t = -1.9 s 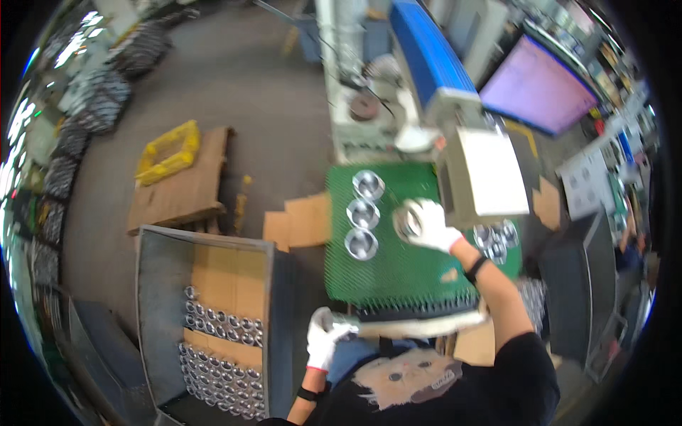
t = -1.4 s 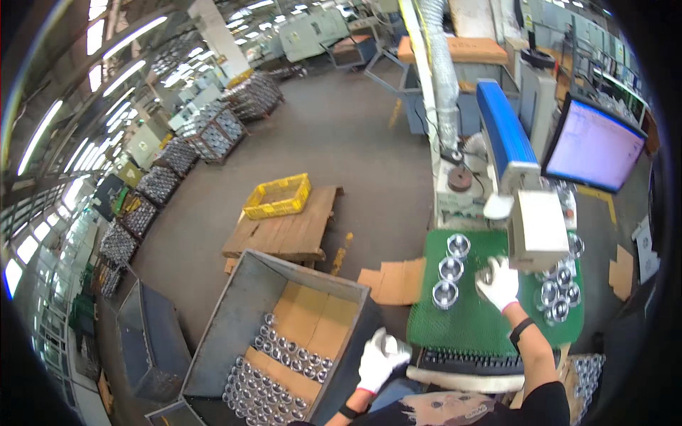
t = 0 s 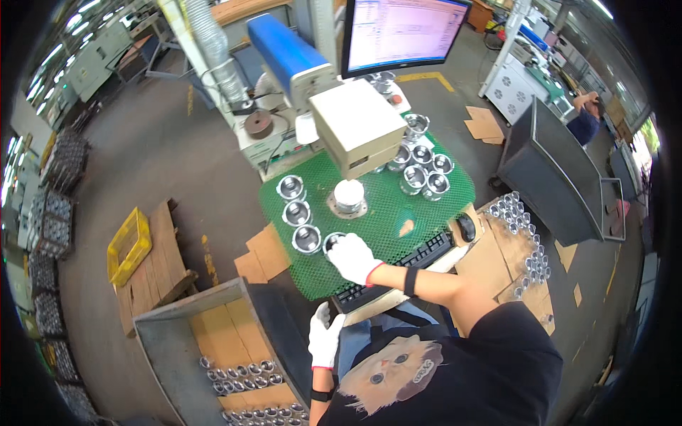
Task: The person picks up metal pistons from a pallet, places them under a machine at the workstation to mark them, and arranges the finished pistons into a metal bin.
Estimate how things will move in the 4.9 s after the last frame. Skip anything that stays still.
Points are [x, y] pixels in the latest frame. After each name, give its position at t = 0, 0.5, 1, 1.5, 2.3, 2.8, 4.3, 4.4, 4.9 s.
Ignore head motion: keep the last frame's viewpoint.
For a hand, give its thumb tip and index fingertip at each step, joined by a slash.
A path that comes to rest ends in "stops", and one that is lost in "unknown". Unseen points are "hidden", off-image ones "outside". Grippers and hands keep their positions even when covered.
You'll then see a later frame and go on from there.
metal piston: [348, 196] [348, 196] [348, 196] [348, 196] [348, 196] hidden [321, 331] [321, 335] [312, 329]
metal piston: [436, 184] [436, 184] [437, 222] [299, 302] [380, 240] [383, 255] [348, 198] [348, 198] [342, 199]
left hand: [343, 316]/[325, 305] [354, 300]/[337, 292] [340, 311]/[324, 304] [323, 315]/[291, 292] [305, 252]/[286, 244] [361, 248]/[373, 241] [335, 334]/[306, 327] [335, 337]/[305, 330] [332, 330]/[288, 324]
right hand: [336, 256]/[339, 256] [417, 210]/[421, 203] [429, 226]/[434, 225] [324, 284]/[312, 296] [390, 209]/[364, 226] [392, 276]/[361, 240] [351, 216]/[344, 187] [350, 214]/[341, 187] [338, 200]/[339, 184]

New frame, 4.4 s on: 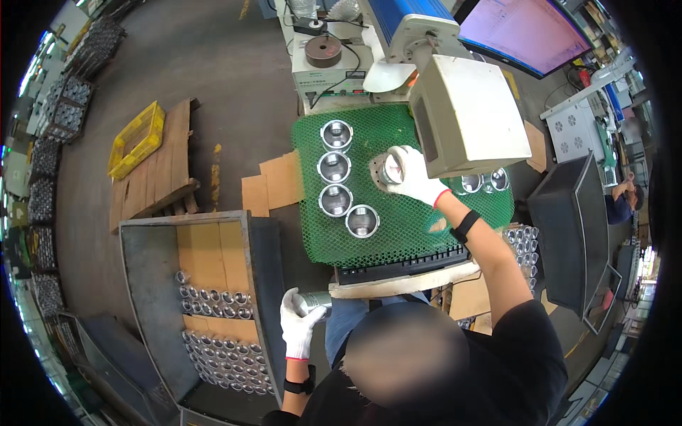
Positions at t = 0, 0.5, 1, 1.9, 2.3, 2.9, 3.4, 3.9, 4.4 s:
metal piston: [337, 134] [337, 134] [337, 134] [337, 134] [337, 134] [337, 134] [327, 150] [252, 349] [231, 381]
metal piston: [335, 167] [335, 167] [335, 167] [335, 167] [335, 167] [335, 167] [335, 186] [283, 349] [246, 372]
metal piston: [336, 200] [336, 200] [336, 200] [336, 200] [336, 200] [353, 242] [414, 266] [299, 294] [204, 309]
metal piston: [362, 222] [362, 222] [362, 222] [362, 222] [362, 222] [387, 238] [445, 264] [334, 269] [207, 288]
metal piston: [312, 305] [308, 301] [324, 288] [353, 250] [343, 242] [368, 271] [424, 301] [343, 307] [226, 306]
left hand: [324, 309]/[296, 290] [326, 304]/[282, 283] [339, 293]/[307, 264] [336, 246]/[359, 248] [320, 254]/[339, 250] [337, 179]/[344, 165] [332, 181]/[340, 172] [275, 348]/[270, 339] [241, 375]/[236, 370]
right hand: [388, 186]/[390, 154] [384, 169]/[391, 151] [374, 279]/[371, 254] [360, 249]/[359, 225] [353, 233]/[347, 199] [375, 260]/[366, 249] [429, 293]/[421, 276] [344, 292]/[328, 285] [223, 299]/[220, 298]

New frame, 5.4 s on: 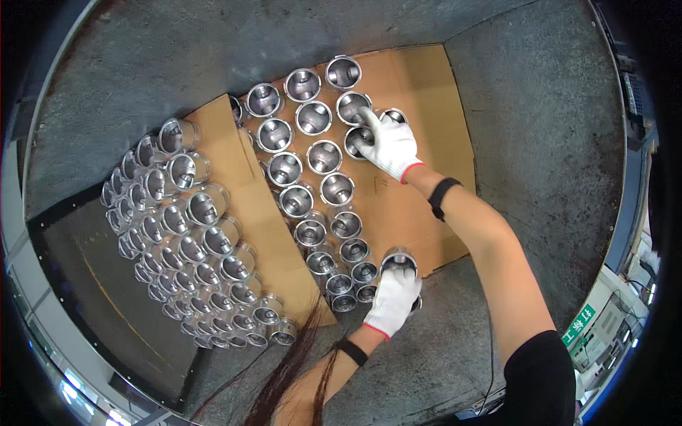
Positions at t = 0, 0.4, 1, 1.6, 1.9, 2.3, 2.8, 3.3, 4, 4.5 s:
metal piston: [399, 264] [392, 240] [383, 208] [375, 199] [375, 199] [375, 199] hidden hidden hidden hidden
metal piston: [413, 301] [400, 257] [389, 241] [379, 225] [379, 225] [379, 225] hidden hidden hidden hidden
metal piston: [392, 120] [379, 170] [370, 170] [370, 170] [370, 170] hidden hidden hidden hidden hidden
left hand: [410, 288]/[408, 283] [394, 234]/[399, 232] [398, 236]/[398, 215] [324, 425]/[323, 411] [319, 412]/[303, 389] [312, 392]/[315, 368] [314, 354]/[301, 335] [370, 398]/[379, 384] [495, 393]/[500, 384] [501, 400]/[506, 394]
right hand: [367, 142]/[365, 117] [358, 192]/[366, 149] [406, 227]/[406, 203] [345, 360]/[344, 345] outside [394, 424]/[404, 409] [262, 390]/[263, 387] [320, 412]/[318, 407] [343, 402]/[337, 396] [413, 402]/[409, 402]

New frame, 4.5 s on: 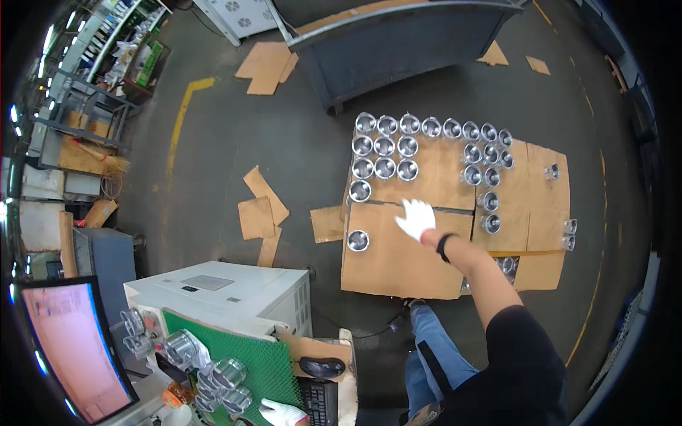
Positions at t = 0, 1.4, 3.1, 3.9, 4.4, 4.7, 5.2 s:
metal piston: [358, 241] [358, 241] [358, 241] [364, 238] [376, 256] [425, 305] [443, 350]
metal piston: [360, 191] [421, 264] [264, 420] hidden hidden [257, 425] [257, 425]
metal piston: [363, 168] [418, 235] [257, 405] hidden hidden [256, 408] [256, 408]
metal piston: [385, 168] hidden [258, 378] hidden hidden [251, 390] [251, 390]
left hand: [264, 394]/[265, 401] [272, 401]/[275, 405] [276, 414]/[276, 415] outside [279, 415]/[278, 419] [270, 422]/outside outside
right hand: [405, 218]/[413, 201] [430, 251]/[428, 236] [259, 388]/[235, 376] [367, 254]/[371, 243] [369, 262]/[376, 258] [427, 306]/[432, 305] [435, 358]/[440, 347]

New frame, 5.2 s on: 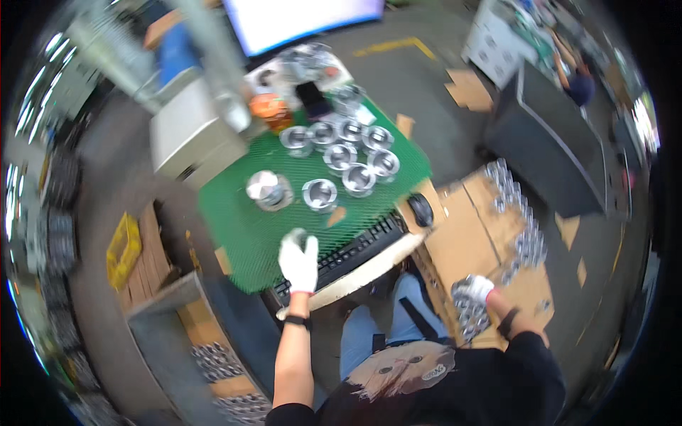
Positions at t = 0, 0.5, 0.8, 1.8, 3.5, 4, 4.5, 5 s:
metal piston: [464, 290] [327, 313] [313, 315] [226, 331] [231, 297] [222, 289] [294, 263] [311, 208]
left hand: [310, 243]/[301, 239] [317, 337]/[310, 324] [321, 322]/[315, 305] [236, 333]/[240, 320] [190, 329]/[192, 301] [206, 321]/[209, 304] [251, 234]/[225, 214] [268, 200]/[245, 188]
right hand: [455, 292]/[455, 292] [332, 302]/[325, 302] [328, 298]/[314, 310] [239, 337]/[237, 334] [237, 280]/[221, 281] [227, 244]/[209, 266] [308, 230]/[288, 244] [304, 213]/[310, 196]

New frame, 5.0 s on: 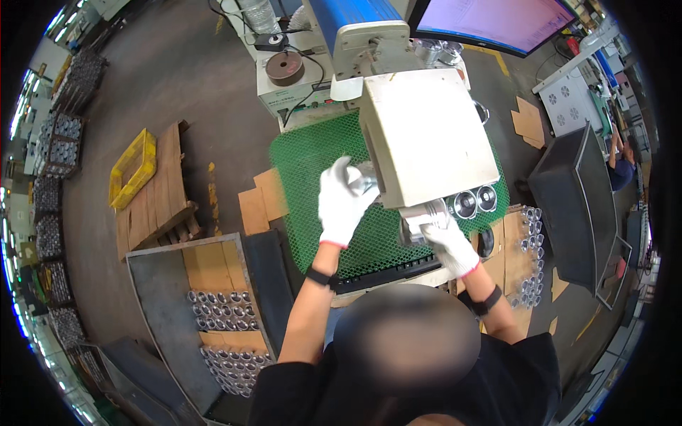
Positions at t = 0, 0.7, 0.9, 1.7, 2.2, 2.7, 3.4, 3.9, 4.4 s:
metal piston: [361, 177] [302, 321] [308, 312] [238, 326] [262, 335] [317, 322] [305, 154] stops
metal piston: [423, 222] [360, 173] [360, 179] [367, 180] stops
metal piston: [423, 207] [423, 207] [423, 207] [423, 207] [423, 207] [423, 207] [423, 207] [423, 206] [384, 258]
left hand: [363, 188]/[337, 165] [311, 316]/[287, 307] [320, 312]/[296, 300] [269, 316]/[200, 301] [293, 327]/[226, 302] [313, 310]/[303, 290] [289, 312]/[281, 303] [320, 275]/[311, 259] [315, 311]/[297, 294]
right hand: [418, 226]/[415, 202] [361, 189]/[358, 154] [361, 191]/[353, 162] [377, 258]/[380, 237] [362, 298]/[361, 282] [327, 323]/[321, 314] [304, 167]/[303, 164] [415, 231]/[421, 227] [377, 259]/[390, 257]

